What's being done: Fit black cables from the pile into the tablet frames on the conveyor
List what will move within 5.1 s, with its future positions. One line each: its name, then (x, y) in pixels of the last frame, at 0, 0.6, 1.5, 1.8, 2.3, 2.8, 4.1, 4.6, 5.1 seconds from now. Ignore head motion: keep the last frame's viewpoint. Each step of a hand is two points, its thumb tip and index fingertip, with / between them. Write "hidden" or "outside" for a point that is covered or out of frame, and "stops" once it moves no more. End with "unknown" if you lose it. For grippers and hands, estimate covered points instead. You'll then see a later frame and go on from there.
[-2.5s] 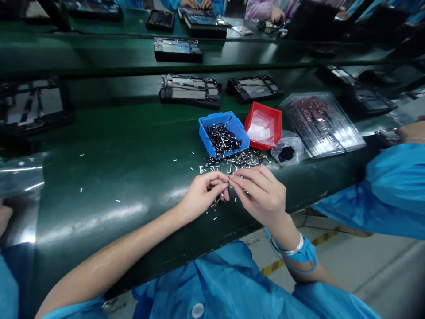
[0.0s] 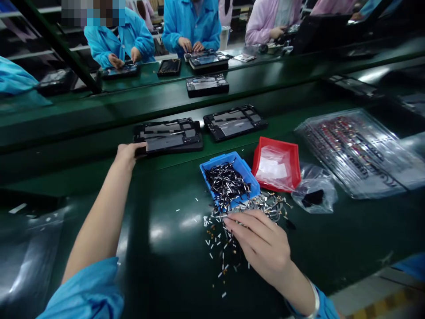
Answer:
black tablet frame with silver panels: hidden (114, 275) (164, 264) (164, 264) (164, 264) (164, 264) hidden hidden (35, 177)
thin black flex cable: (224, 217) (221, 227) (133, 276) (136, 276) (132, 274) (132, 274) (132, 274) hidden hidden
thin black flex cable: hidden hidden hidden hidden hidden hidden hidden (246, 215) (248, 231)
right hand: (237, 224)/(224, 225) (226, 228)/(219, 233) (126, 279)/(126, 269) (132, 274)/(127, 269) (141, 279)/(138, 275) (147, 275)/(143, 268) (192, 283)/(185, 257) (250, 211)/(248, 216) (250, 223)/(252, 225)

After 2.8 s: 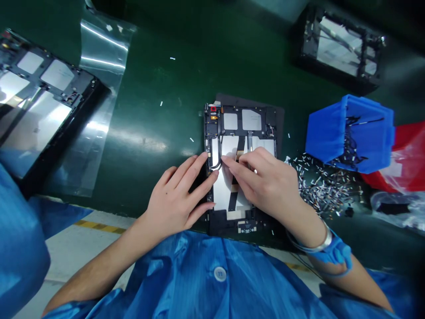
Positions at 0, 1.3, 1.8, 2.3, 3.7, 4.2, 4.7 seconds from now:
black tablet frame with silver panels: (241, 167) hidden hidden outside stops
thin black flex cable: hidden hidden (347, 181) (400, 198) (329, 182) (346, 185) (327, 190)
right hand: (235, 167)/(221, 159) (318, 203)/(302, 177) (359, 180)/(346, 183) outside/(404, 196) (339, 185)/(323, 182) (360, 193)/(358, 191) (345, 196)/(332, 192)

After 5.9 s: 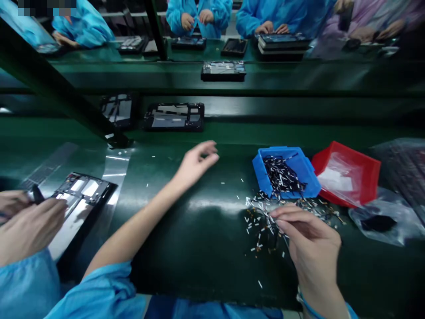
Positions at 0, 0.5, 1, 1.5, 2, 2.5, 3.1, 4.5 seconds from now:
black tablet frame with silver panels: (175, 116) (180, 114) (201, 140) (216, 223) stops
thin black flex cable: (269, 215) (271, 210) (261, 231) (224, 235) (189, 222) (187, 223) (194, 214) (192, 214)
left hand: (217, 154)/(215, 143) (159, 110)/(157, 109) (193, 154)/(192, 157) outside (167, 246)/(186, 231) (169, 244)/(185, 229) (175, 244)/(193, 227) (172, 240)/(186, 229)
right hand: (274, 219)/(280, 221) (275, 216)/(268, 215) (265, 226)/(260, 227) (227, 230)/(229, 226) (194, 220)/(190, 217) (193, 220)/(189, 218) (204, 226)/(196, 222) (196, 204)/(197, 207)

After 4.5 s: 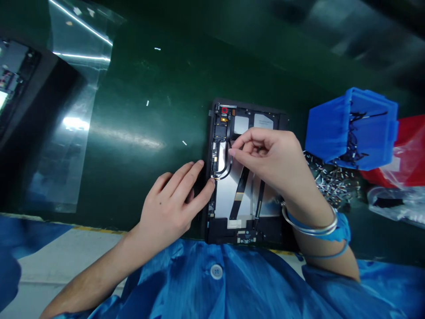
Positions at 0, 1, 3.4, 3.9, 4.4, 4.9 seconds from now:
right hand: (230, 151)/(231, 155) (239, 160)/(234, 156) (343, 232)/(340, 222) (360, 217)/(351, 214) (348, 219)/(342, 219) (333, 209)/(328, 210)

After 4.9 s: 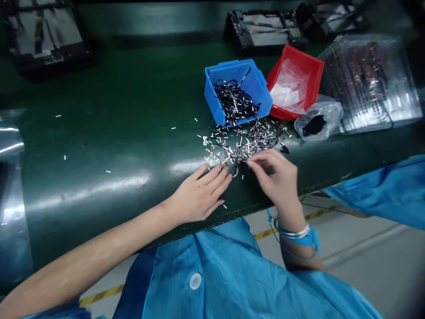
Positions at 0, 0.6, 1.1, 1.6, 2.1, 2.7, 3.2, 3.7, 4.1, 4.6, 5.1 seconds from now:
black tablet frame with silver panels: (266, 29) (266, 29) (266, 29) (266, 29) (266, 29) (266, 29) (266, 29) (266, 29) (266, 29) (266, 29) (177, 42)
thin black flex cable: hidden hidden hidden (226, 164) (224, 161) (208, 163) (200, 167) (200, 161) (194, 158) (198, 153) (223, 125)
left hand: (224, 199)/(229, 177) (224, 197)/(226, 176) (224, 196)/(226, 176) (223, 197)/(226, 175) (213, 174)/(219, 166) (199, 169)/(208, 164) (202, 163)/(205, 171) (195, 154)/(201, 141) (193, 162)/(203, 132) (194, 154)/(195, 123) (139, 48)/(123, 37)
right hand: (250, 161)/(249, 164) (227, 163)/(223, 166) (234, 170)/(221, 165) (229, 162)/(228, 164) (228, 159)/(229, 160) (215, 165)/(216, 170) (206, 161)/(202, 164) (253, 116)/(245, 112) (195, 159)/(191, 163) (238, 123)/(230, 110) (232, 129)/(221, 121)

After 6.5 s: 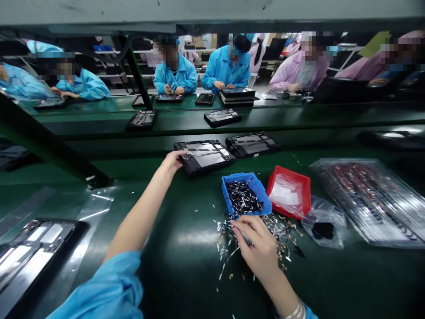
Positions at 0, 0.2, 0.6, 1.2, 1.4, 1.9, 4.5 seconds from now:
black tablet frame with silver panels: (205, 155) (178, 180) (172, 251) (187, 260) (187, 260) (187, 260) hidden
thin black flex cable: (232, 223) (229, 227) (222, 227) (163, 247) (163, 248) (162, 249) hidden
left hand: (185, 148)/(186, 149) (164, 193)/(160, 188) (147, 318)/(149, 313) (133, 300)/(146, 277) (137, 295)/(154, 269) (140, 292)/(156, 267) unknown
right hand: (238, 225)/(230, 224) (236, 227)/(227, 227) (222, 229)/(219, 222) (161, 252)/(160, 236) (164, 251)/(161, 238) (164, 250)/(158, 240) (249, 266)/(242, 265)

